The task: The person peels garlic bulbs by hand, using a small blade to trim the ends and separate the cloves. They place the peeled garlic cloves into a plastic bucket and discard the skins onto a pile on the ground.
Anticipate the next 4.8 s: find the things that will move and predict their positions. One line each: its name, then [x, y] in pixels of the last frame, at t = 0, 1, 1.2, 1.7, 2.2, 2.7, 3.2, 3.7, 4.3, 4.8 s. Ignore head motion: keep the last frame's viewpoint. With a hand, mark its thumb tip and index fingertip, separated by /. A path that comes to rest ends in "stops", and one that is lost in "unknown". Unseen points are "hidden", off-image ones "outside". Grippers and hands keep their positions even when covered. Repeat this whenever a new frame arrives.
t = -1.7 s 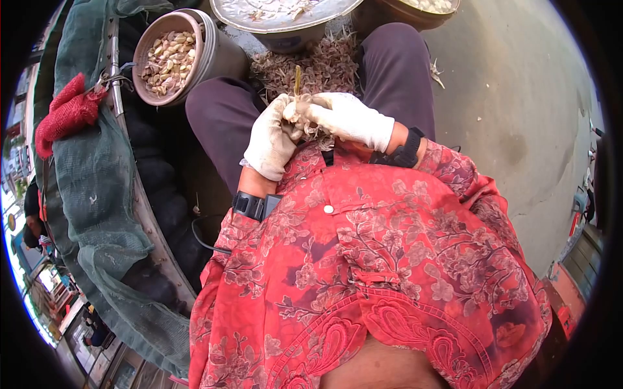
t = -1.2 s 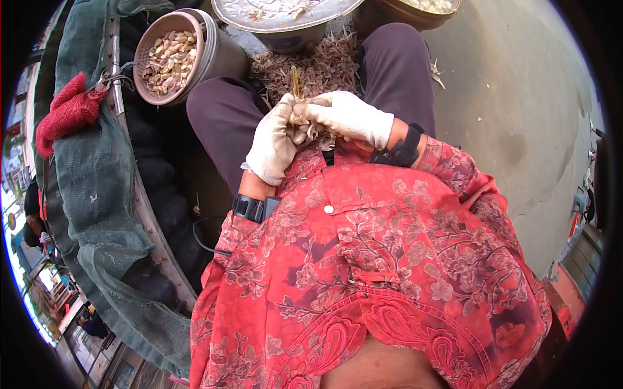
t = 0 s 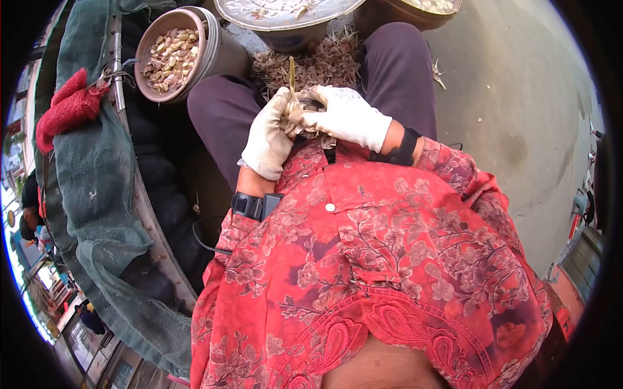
orange-handled scissors: [323, 113] hidden hidden hidden hidden [339, 134] [341, 137] [343, 139] [330, 127] [320, 117]
right hand: [305, 115]/[315, 108] [305, 105]/[310, 114] [307, 108]/[309, 109] [300, 110]/[304, 114] [298, 127]/[308, 132] [308, 109]/[312, 114] [298, 110]/[297, 124] [296, 115]/[298, 131] [296, 140]/[314, 141] [294, 125]/[298, 118]

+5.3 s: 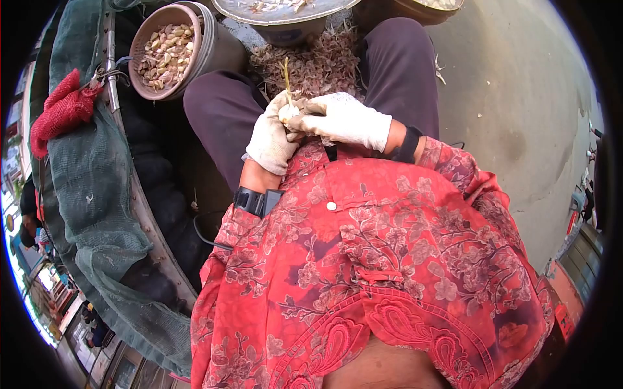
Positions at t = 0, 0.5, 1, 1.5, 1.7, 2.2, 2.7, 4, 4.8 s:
garlic bulb with long stem: [289, 113] [290, 113] [289, 113] [285, 111] [284, 111] [286, 112] [284, 111] [281, 56] [301, 80]
left hand: [288, 105]/[297, 92] [303, 125]/[302, 95] [294, 124]/[293, 96] [294, 116]/[292, 92] [300, 130]/[292, 91] [291, 124]/[289, 93] [291, 109]/[289, 90] [272, 57]/[278, 48] [304, 84]/[299, 74]
right hand: [294, 122]/[302, 122] [294, 124]/[298, 128] [291, 122]/[308, 129] [294, 132]/[305, 130] [293, 121]/[305, 127] [291, 121]/[305, 127] [291, 129]/[303, 124] [309, 4]/outside [311, 80]/[314, 78]

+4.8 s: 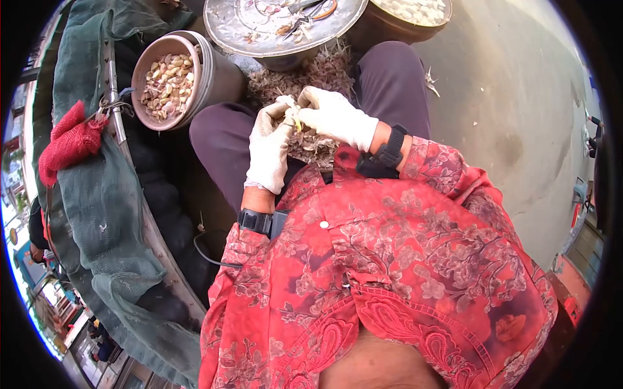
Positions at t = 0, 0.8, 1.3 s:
garlic bulb with long stem: [291, 113] [292, 129] [292, 130]
left hand: [293, 117]/[288, 107] [285, 135]/[291, 112] [285, 137]/[290, 116]
right hand: [300, 113]/[302, 109] [308, 123]/[310, 125] [304, 120]/[302, 128]

